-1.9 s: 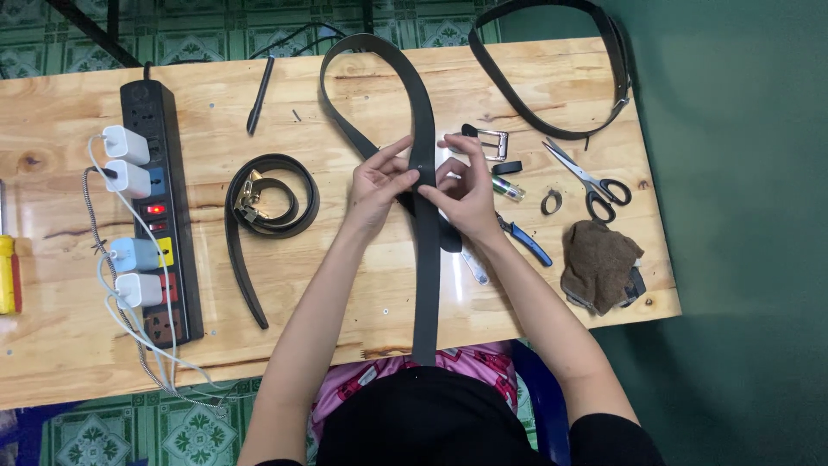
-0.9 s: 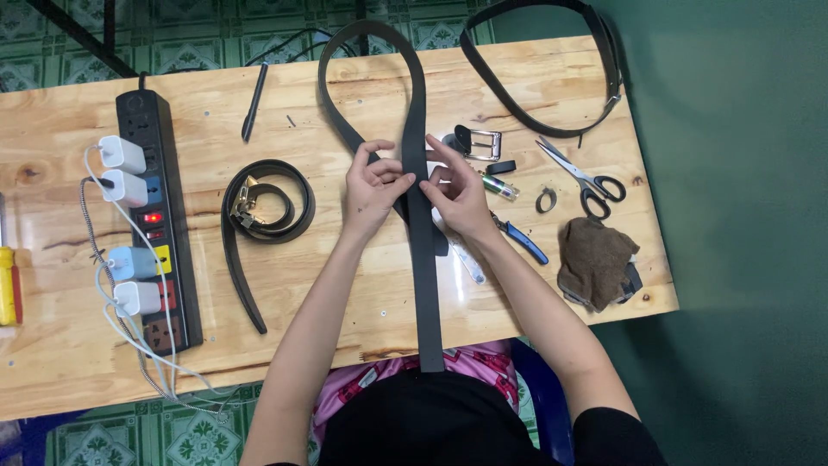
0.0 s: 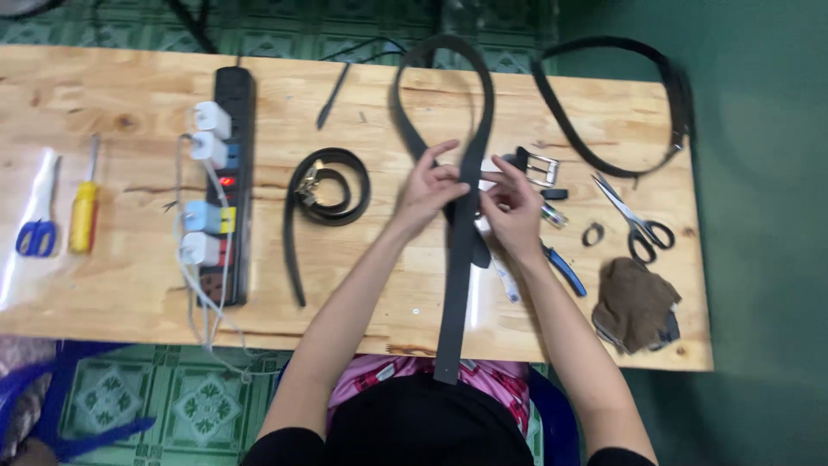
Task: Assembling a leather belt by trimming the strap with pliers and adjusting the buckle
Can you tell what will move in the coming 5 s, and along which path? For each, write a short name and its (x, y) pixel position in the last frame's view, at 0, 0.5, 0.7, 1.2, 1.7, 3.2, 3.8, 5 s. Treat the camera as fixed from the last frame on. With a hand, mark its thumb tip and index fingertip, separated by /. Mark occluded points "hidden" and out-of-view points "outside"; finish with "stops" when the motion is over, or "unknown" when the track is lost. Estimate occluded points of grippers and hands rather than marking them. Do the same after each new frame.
black leather belt strap with logo: (480, 67) (469, 57) (461, 56) (456, 60) (448, 63) (457, 84) (451, 81) (458, 85)
left hand: (470, 191)/(454, 142) (470, 193)/(468, 153) (470, 198)/(468, 154) (471, 206)/(472, 164) (471, 197)/(465, 152) (472, 190)/(466, 152) (473, 192)/(463, 147) (471, 181)/(469, 169)
right hand: (476, 194)/(495, 156) (476, 193)/(492, 162) (476, 198)/(492, 162) (475, 205)/(489, 166) (497, 197)/(500, 171) (479, 194)/(480, 183) (474, 188)/(479, 184) (499, 184)/(504, 168)

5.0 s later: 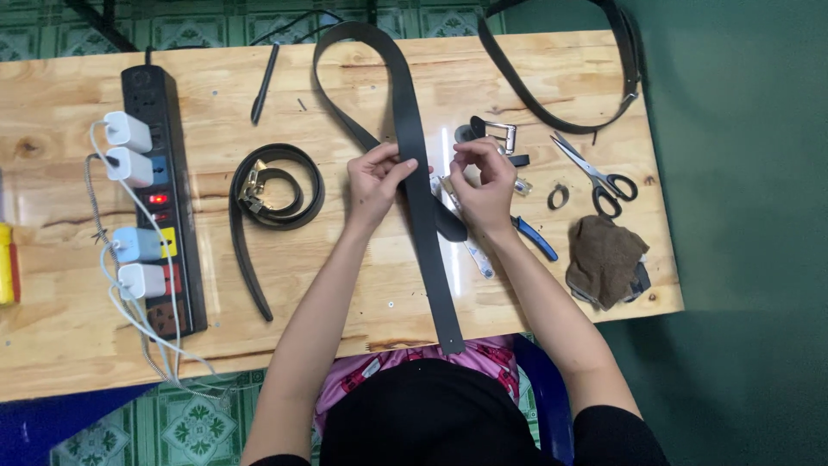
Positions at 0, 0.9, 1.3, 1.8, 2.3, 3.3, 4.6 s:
black leather belt strap with logo: (393, 57) (397, 57) (399, 56) (391, 46) (386, 63) (354, 97) (387, 63)
left hand: (425, 161)/(421, 148) (417, 168)/(422, 148) (414, 155)/(415, 143) (403, 159)/(400, 148) (396, 144)/(393, 117) (375, 131)/(370, 121) (369, 232)/(360, 193)
right hand: (454, 161)/(456, 144) (451, 162)/(456, 145) (451, 170)/(447, 151) (461, 160)/(451, 142) (467, 187)/(461, 185) (427, 240)/(433, 236) (459, 213)/(462, 218)

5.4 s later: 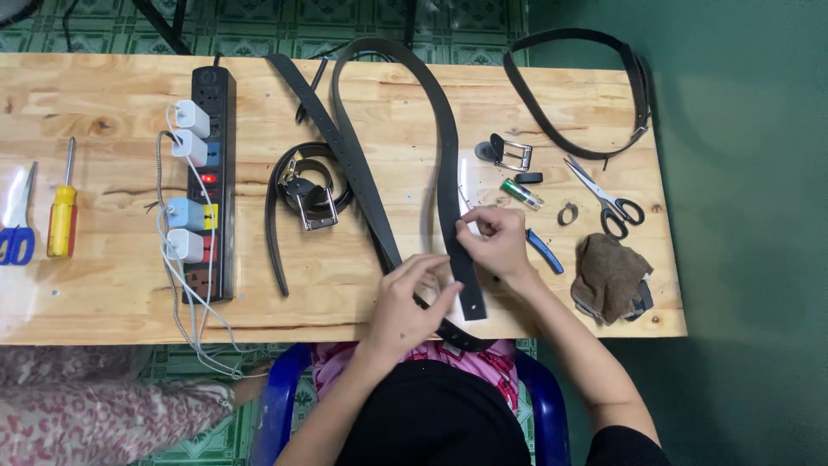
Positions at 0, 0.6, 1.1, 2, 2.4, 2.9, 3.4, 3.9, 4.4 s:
black leather belt strap with logo: (428, 82) (415, 72) (452, 75) (455, 63) (457, 62) (456, 62) (454, 61) (453, 61) (444, 54)
left hand: (456, 284)/(448, 263) (439, 282)/(436, 257) (462, 230)/(467, 199) (464, 250)/(471, 219) (458, 250)/(472, 219) (462, 252)/(474, 222) (461, 255)/(472, 226) (461, 258)/(469, 242) (457, 258)/(459, 239)
right hand: (457, 223)/(461, 228) (437, 229)/(439, 234) (494, 186)/(496, 182) (488, 183)/(489, 203) (490, 183)/(490, 204) (487, 184)/(490, 206) (486, 185)/(489, 205) (483, 186)/(485, 204) (477, 191)/(475, 206)

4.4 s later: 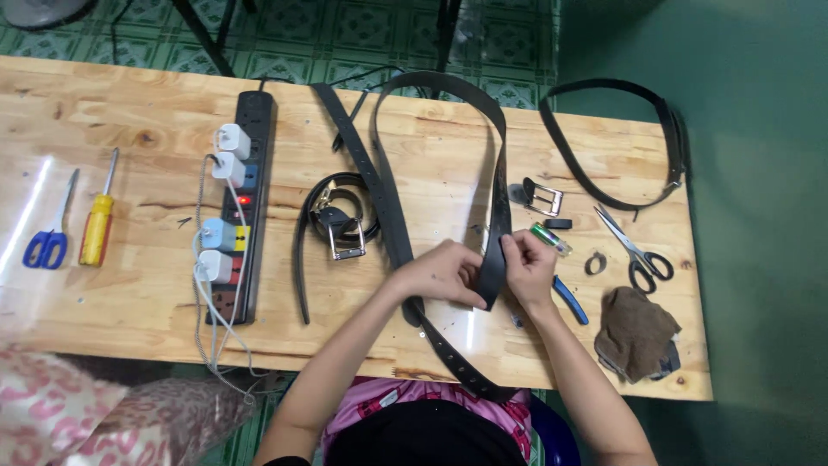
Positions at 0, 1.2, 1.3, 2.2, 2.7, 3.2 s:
black leather belt strap with logo: (486, 104) (477, 88) (476, 89) (486, 93) stops
left hand: (485, 306)/(488, 286) (476, 255)/(472, 243) (475, 254)/(472, 240) (472, 243)/(471, 211) (477, 250)/(481, 214) (477, 251)/(478, 218)
right hand: (507, 236)/(504, 251) (514, 238)/(502, 227) (507, 236)/(504, 225) (499, 244)/(515, 230) (496, 248)/(509, 235) (493, 250)/(506, 229)

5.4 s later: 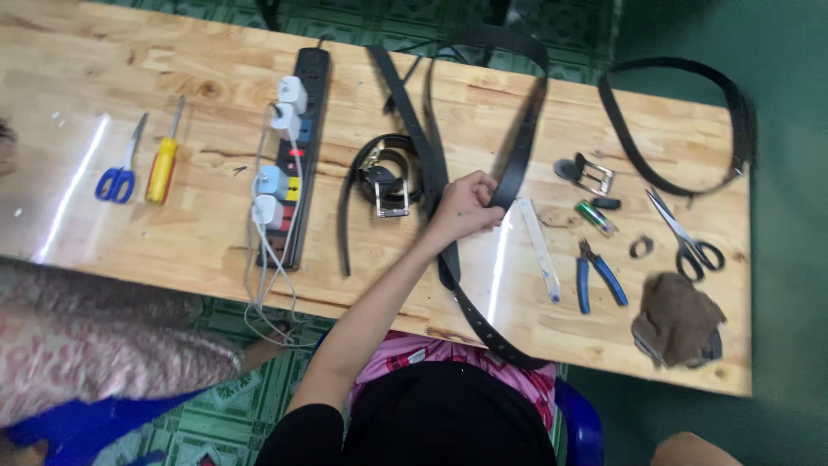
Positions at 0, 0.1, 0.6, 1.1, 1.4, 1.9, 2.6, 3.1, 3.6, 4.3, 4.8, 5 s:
black leather belt strap with logo: (530, 49) (526, 50) (523, 74) (525, 77) (525, 77) (525, 77) (525, 77) (525, 77) (525, 77) (532, 90) (524, 69) (526, 73)
small white cap: hidden hidden (540, 297) (526, 309) (519, 310) (477, 313) (358, 312) (175, 221) (189, 215) (189, 215) hidden hidden
left hand: (497, 213)/(495, 191) (495, 233)/(496, 207) (501, 300)/(502, 259) (313, 378)/(305, 368) (233, 353)/(242, 350) (348, 355)/(352, 362) (364, 327)/(366, 320) (174, 235)/(172, 230) (169, 222)/(171, 205) (509, 270)/(501, 248) (505, 184)/(507, 159) (509, 196)/(510, 169)
right hand: (715, 364)/(758, 349) (676, 364)/(724, 354) (527, 308)/(551, 307) (513, 315)/(534, 313) (506, 319)/(532, 325) (473, 331)/(492, 339) (399, 366)/(418, 363) (539, 301)/(547, 306) (575, 266)/(581, 277) (542, 205)/(544, 201) (573, 187)/(584, 167) (572, 188)/(582, 165)

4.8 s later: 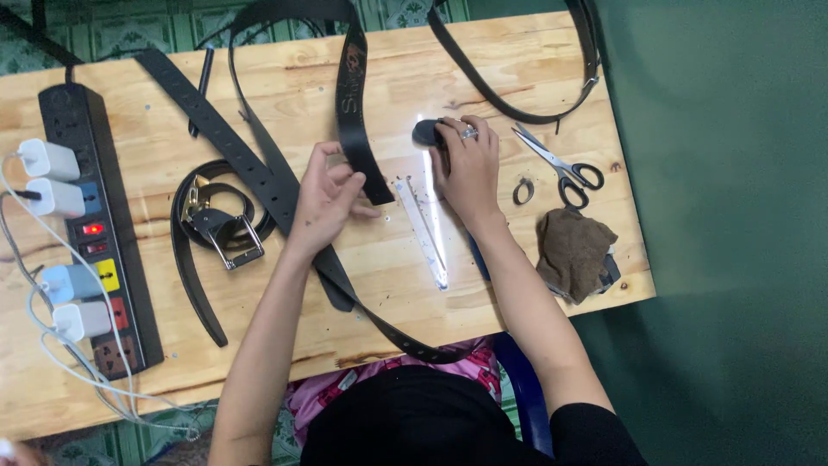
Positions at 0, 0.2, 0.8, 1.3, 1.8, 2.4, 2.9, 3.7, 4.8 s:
black leather belt strap with logo: (349, 18) (354, 22) (344, 16) (341, 10) (340, 9) (339, 12) (339, 10) (334, 5) (330, 3)
silver buckle with black leather tab: (446, 132) (444, 133) (417, 161) (408, 175) (405, 190) (400, 198) (398, 197) (394, 198) (398, 186)
left hand: (357, 177)/(349, 147) (368, 186)/(358, 156) (366, 182)/(348, 156) (364, 181)/(346, 160) (364, 180)/(346, 161) (362, 181)/(343, 159) (366, 182)/(346, 158) (357, 172)/(338, 152) (345, 171)/(330, 158)
right hand: (434, 150)/(436, 126) (435, 151)/(433, 124) (398, 175)/(411, 135) (385, 196)/(398, 161) (379, 206)/(390, 186) (376, 211)/(390, 190) (372, 212)/(391, 183) (385, 205)/(386, 169) (393, 195)/(392, 197)

